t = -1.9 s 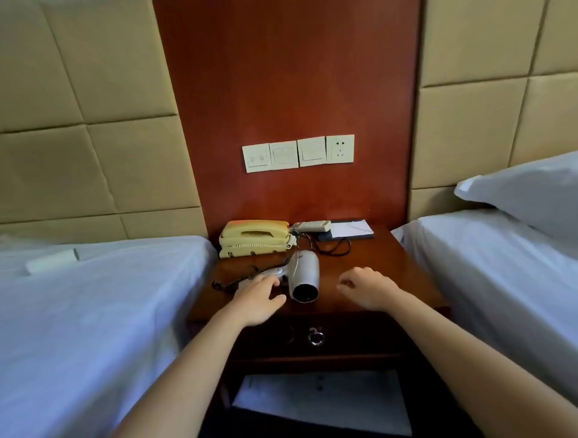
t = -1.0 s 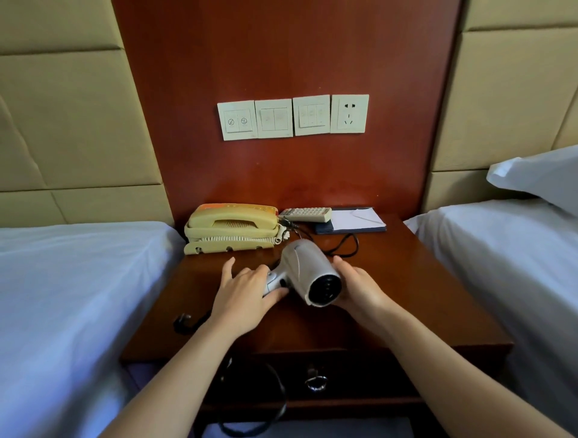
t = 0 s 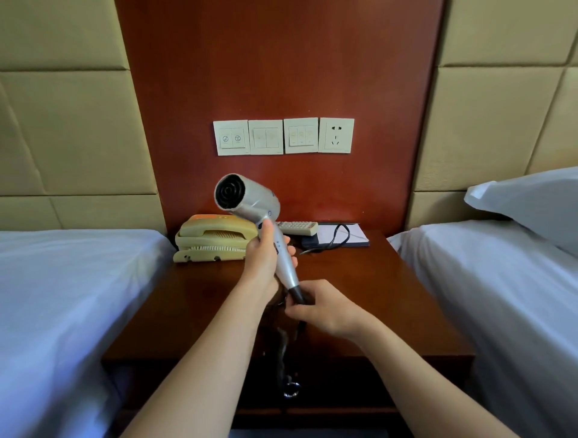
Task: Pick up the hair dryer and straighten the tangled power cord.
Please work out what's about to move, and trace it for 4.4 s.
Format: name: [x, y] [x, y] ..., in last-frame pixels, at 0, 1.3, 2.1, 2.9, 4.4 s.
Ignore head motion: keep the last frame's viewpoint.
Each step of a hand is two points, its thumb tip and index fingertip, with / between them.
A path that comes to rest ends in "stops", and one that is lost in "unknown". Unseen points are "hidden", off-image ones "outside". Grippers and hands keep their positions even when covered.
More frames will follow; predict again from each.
silver hair dryer with black cord: [264, 219] [193, 244] [201, 234] [292, 248] [263, 219]
left hand: [269, 218]/[287, 239] [223, 252]/[219, 256] [232, 243]/[226, 246] [290, 259]/[293, 261] [242, 236]/[265, 258]
right hand: [287, 307]/[288, 308] [318, 259]/[331, 276] [281, 230]/[293, 238] [283, 214]/[322, 208] [301, 241]/[323, 259]

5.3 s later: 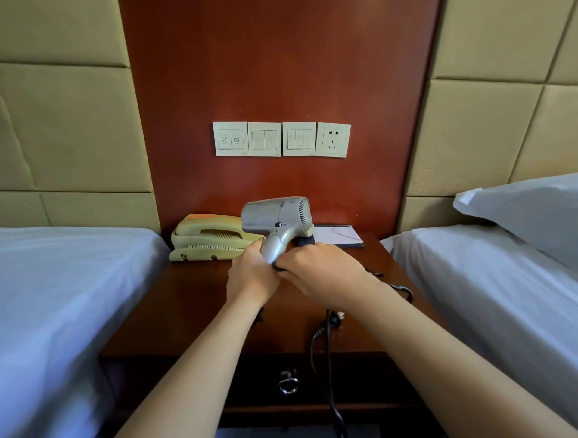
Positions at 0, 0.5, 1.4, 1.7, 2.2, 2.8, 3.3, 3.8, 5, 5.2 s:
silver hair dryer with black cord: [279, 230] [247, 220] [296, 263] [274, 234] [238, 226] [248, 250] [312, 273] [295, 266] [316, 262] [306, 257]
left hand: [278, 255]/[272, 262] [249, 226]/[244, 246] [272, 263]/[281, 301] [256, 248]/[282, 271] [227, 233]/[248, 251] [253, 251]/[245, 266] [305, 297]/[285, 285] [292, 275]/[271, 281] [295, 260]/[302, 306] [286, 259]/[300, 295]
right hand: [284, 266]/[281, 264] [339, 268]/[342, 274] [331, 215]/[341, 227] [319, 242]/[325, 251] [324, 257]/[322, 272] [329, 243]/[333, 250] [321, 202]/[324, 213] [313, 206]/[319, 218] [373, 245]/[386, 266] [359, 268]/[378, 289]

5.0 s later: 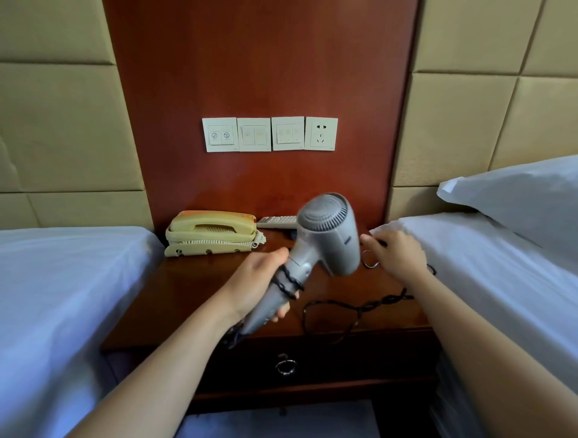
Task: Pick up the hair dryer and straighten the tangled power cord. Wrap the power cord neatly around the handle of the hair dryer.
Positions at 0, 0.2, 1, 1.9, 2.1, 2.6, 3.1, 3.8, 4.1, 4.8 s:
silver hair dryer with black cord: [308, 250] [299, 246] [279, 244] [321, 281] [314, 275] [322, 282] [290, 242] [277, 245] [295, 259] [295, 242]
left hand: [288, 248]/[296, 290] [280, 248]/[294, 280] [289, 264]/[276, 258] [323, 257]/[299, 276] [309, 256]/[292, 277] [304, 260]/[289, 286] [270, 239]/[285, 266] [254, 241]/[261, 265] [272, 238]/[276, 267] [305, 277]/[285, 257]
right hand: [361, 233]/[374, 252] [348, 255]/[367, 274] [313, 241]/[326, 248] [293, 217]/[297, 230] [294, 220]/[297, 232] [327, 224]/[350, 238] [332, 270]/[320, 262] [283, 274]/[285, 274] [290, 254]/[297, 257] [290, 267]/[299, 271]

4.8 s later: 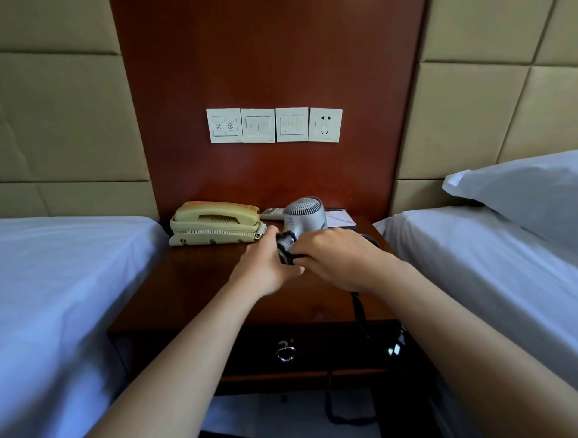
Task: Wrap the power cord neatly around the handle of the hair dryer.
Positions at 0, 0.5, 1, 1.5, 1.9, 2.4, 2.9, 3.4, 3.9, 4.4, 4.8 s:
silver hair dryer with black cord: [296, 231] [300, 242] [283, 238] [257, 228] [215, 231] [222, 246] [241, 230] [244, 233] [211, 234] [241, 249] [222, 219]
left hand: [306, 266]/[286, 247] [300, 240]/[279, 232] [275, 224]/[260, 240] [244, 206]/[238, 226] [199, 213]/[198, 228] [214, 226]/[202, 236] [234, 224]/[223, 234] [235, 221]/[221, 232] [194, 214]/[191, 230] [223, 225]/[219, 256] [202, 216]/[230, 243]
right hand: [290, 256]/[299, 260] [306, 219]/[323, 259] [319, 197]/[344, 218] [304, 148]/[319, 168] [323, 139]/[329, 154] [311, 199]/[312, 211] [244, 247]/[240, 241] [285, 238]/[290, 234] [318, 222]/[332, 217] [315, 170]/[335, 187] [302, 231]/[325, 243]

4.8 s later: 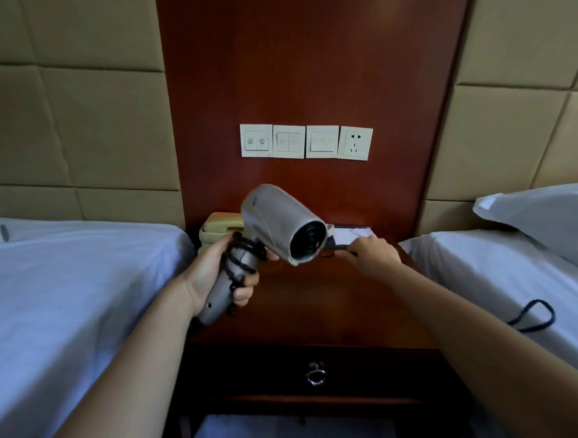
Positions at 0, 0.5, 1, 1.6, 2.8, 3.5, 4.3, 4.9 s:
silver hair dryer with black cord: [259, 235] [235, 246] [279, 254] [331, 277] [308, 243] [291, 232] [258, 233] [306, 237]
left hand: [244, 232]/[273, 262] [245, 257]/[232, 258] [275, 292]/[258, 252] [317, 264]/[302, 265] [292, 244]/[309, 271] [283, 231]/[300, 256] [250, 236]/[271, 255] [299, 237]/[310, 255]
right hand: [334, 249]/[357, 263] [328, 305]/[317, 293] [313, 257]/[320, 266] [333, 220]/[338, 229] [332, 285]/[331, 287] [350, 252]/[364, 279] [436, 255]/[448, 284] [396, 301]/[384, 281]

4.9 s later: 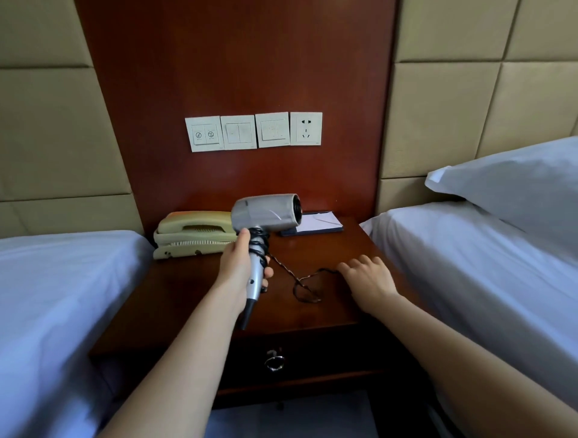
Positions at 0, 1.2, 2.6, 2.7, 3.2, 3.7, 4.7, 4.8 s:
silver hair dryer with black cord: [256, 228] [223, 215] [272, 237] [278, 238] [299, 249] [318, 280] [245, 234] [249, 233]
left hand: [246, 228]/[262, 246] [216, 217]/[243, 235] [265, 247]/[264, 244] [267, 244]/[264, 243] [271, 233]/[274, 245] [288, 258]/[277, 287] [261, 262]/[253, 263] [262, 266]/[250, 256]
right hand: [350, 280]/[339, 263] [301, 280]/[290, 286] [264, 246]/[296, 259] [276, 249]/[308, 266] [315, 190]/[339, 218] [341, 218]/[363, 235] [273, 263]/[276, 272] [275, 255]/[274, 263]

